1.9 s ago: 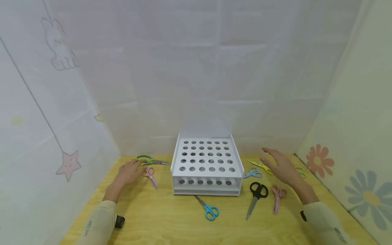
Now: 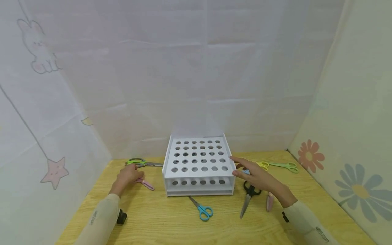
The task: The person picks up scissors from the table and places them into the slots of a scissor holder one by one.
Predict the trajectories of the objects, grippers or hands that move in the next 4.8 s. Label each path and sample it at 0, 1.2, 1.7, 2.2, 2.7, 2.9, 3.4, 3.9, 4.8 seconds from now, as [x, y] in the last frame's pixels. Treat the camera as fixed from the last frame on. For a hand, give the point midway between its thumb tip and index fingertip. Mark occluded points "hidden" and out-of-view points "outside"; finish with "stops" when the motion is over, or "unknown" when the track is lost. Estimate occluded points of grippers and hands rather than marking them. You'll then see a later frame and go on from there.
small pink scissors: [145, 183] [144, 185] [144, 178] [145, 165] [148, 161] [153, 158] [164, 158] [169, 160] [174, 164]
left hand: [144, 175] [149, 179] [151, 170] [153, 156] [156, 152] [159, 152] [168, 153] [176, 158] [182, 164]

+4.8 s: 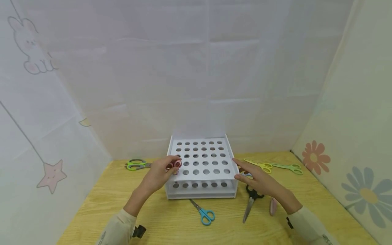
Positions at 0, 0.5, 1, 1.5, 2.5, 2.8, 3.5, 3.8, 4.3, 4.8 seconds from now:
left hand: [183, 166] [186, 170] [187, 168] [186, 165] [214, 197] [218, 212] [216, 222] [216, 221] [213, 222] [212, 225]

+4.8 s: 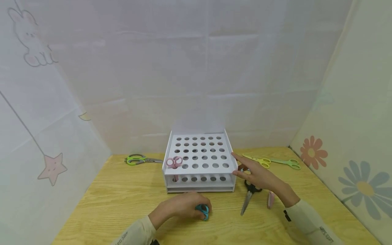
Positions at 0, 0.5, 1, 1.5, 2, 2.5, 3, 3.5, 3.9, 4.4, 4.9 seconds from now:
turquoise-handled scissors: [202, 210] [204, 210] [203, 200] [198, 193] [188, 178] [178, 159] [180, 160] [183, 162] stops
left hand: [211, 218] [213, 219] [212, 207] [208, 198] [197, 180] [185, 160] [187, 161] [190, 163] stops

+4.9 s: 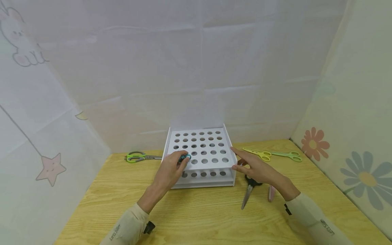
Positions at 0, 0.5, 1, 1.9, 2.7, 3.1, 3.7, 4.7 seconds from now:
green and gray kitchen scissors: [145, 157] [145, 157] [145, 157] [145, 157] [142, 158] [143, 159] [143, 159] [138, 152]
left hand: [192, 157] [190, 155] [178, 148] [151, 144] [138, 160] [139, 158] [139, 156] [129, 141]

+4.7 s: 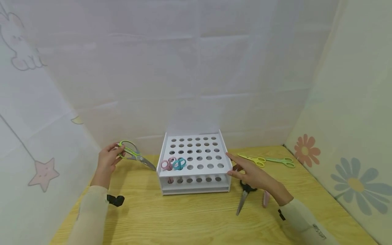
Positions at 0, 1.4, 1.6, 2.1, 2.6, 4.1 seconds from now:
green and gray kitchen scissors: [137, 156] [140, 151] [142, 150] [141, 148] [137, 137] [164, 146]
left hand: [125, 145] [141, 143] [145, 143] [145, 141] [141, 130] [168, 143]

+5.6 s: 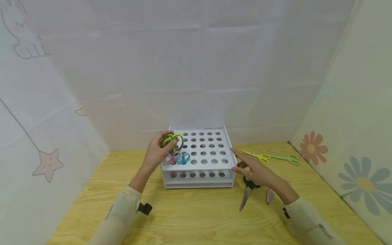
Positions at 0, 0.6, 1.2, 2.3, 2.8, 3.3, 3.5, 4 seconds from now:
large black-handled scissors: [248, 190] [248, 190] [248, 190] [249, 189] [258, 192] [257, 185] [257, 182] [256, 174]
left hand: [177, 137] [167, 137] [171, 141] stops
right hand: [237, 160] [241, 158] [251, 160] [257, 181] [258, 181] [253, 174] [252, 169] [255, 161]

